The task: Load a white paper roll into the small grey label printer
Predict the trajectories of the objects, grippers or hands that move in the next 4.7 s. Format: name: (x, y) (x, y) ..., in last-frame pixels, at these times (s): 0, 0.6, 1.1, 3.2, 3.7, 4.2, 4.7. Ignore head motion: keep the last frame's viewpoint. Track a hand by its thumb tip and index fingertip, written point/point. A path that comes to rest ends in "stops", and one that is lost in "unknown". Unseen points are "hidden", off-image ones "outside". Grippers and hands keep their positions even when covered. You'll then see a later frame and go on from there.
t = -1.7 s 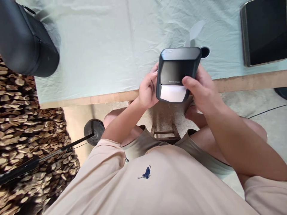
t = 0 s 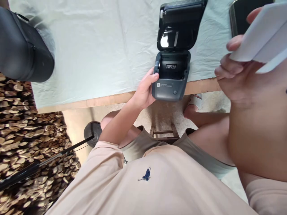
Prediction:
thicker white paper roll with narrow core: hidden (235, 37) (210, 49) stops
thin white paper roll with wide black core: (201, 37) (201, 37) (201, 37) (197, 23) (181, 60) (180, 63) (186, 42)
black smartphone: (249, 15) (256, 25) (249, 27) stops
left hand: (158, 73)/(167, 69) (154, 73)/(166, 70) (155, 74)/(166, 68) (156, 74)/(164, 67) (162, 76)/(165, 66) (162, 77)/(164, 66) unknown

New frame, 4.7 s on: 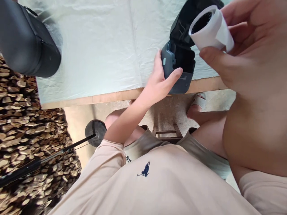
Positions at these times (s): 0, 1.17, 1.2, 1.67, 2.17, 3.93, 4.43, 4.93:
small grey label printer: hidden (172, 57) (172, 57) (172, 57) (172, 57) (170, 63) (177, 55) (180, 59)
thin white paper roll with wide black core: (211, 30) (172, 74) (173, 75) (168, 65) (174, 58) (170, 74) (175, 73) (179, 80)
right hand: (208, 54)/(209, 30) (191, 87)/(187, 76) (192, 89)/(190, 78) (181, 91)/(175, 75) (175, 68)/(166, 39) (173, 83)/(186, 49) unknown

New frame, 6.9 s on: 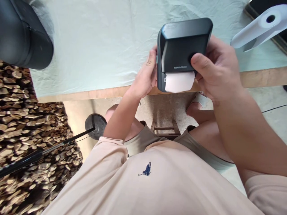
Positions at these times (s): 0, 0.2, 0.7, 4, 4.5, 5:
small grey label printer: (183, 54) (181, 55) (179, 48) (174, 47) (175, 54) (177, 53)
thicker white paper roll with narrow core: (258, 30) (258, 30) (258, 30) hidden (188, 43) (178, 49)
thin white paper roll with wide black core: (179, 81) (181, 79) (178, 67) (211, 45) stops
right hand: (194, 58)/(188, 39) (199, 50)/(193, 30) (209, 39)/(217, 12) unknown

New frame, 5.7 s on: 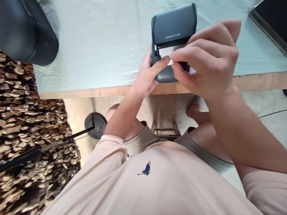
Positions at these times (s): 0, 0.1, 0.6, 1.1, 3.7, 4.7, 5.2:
small grey label printer: (173, 45) (173, 44) (174, 45) (173, 50) (179, 53) (179, 50) (179, 49)
thicker white paper roll with narrow core: (170, 53) (171, 54) (177, 60) (173, 76) (184, 52) hidden (247, 24)
left hand: (168, 56)/(169, 42) (169, 60)/(169, 45) (172, 71)/(159, 30) (157, 61)/(162, 35) (160, 50)/(179, 43) (159, 45)/(176, 45) (159, 45)/(181, 46)
right hand: (178, 64)/(173, 60) (180, 66)/(177, 58) (201, 54)/(190, 32) unknown

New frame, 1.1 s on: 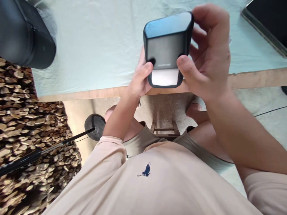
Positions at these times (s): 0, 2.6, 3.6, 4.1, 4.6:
small grey label printer: (167, 51) (172, 53) (172, 50) stops
thicker white paper roll with narrow core: (165, 76) (173, 53) hidden (238, 23) (243, 18)
left hand: (151, 62)/(155, 36) (153, 50)/(172, 44) (152, 46)/(170, 45) (152, 46)/(174, 46) (152, 46)/(172, 44)

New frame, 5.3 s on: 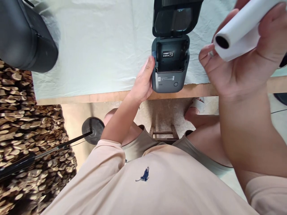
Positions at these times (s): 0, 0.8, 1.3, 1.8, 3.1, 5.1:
small grey label printer: (170, 57) (172, 57) (171, 55) (173, 58) (170, 66) (170, 59)
thin white paper roll with wide black core: (244, 25) (176, 60) (169, 62) (172, 71) (170, 81) (214, 54)
left hand: (152, 54)/(170, 54) (159, 57)/(169, 56) (166, 68)/(165, 58) (167, 83)/(167, 59) (153, 61)/(166, 58) (155, 62)/(167, 61)
right hand: (271, 14)/outside (179, 62)/(173, 58) (171, 78)/(169, 73) (191, 39)/outside (177, 68)/(187, 25) (198, 65)/(210, 46)

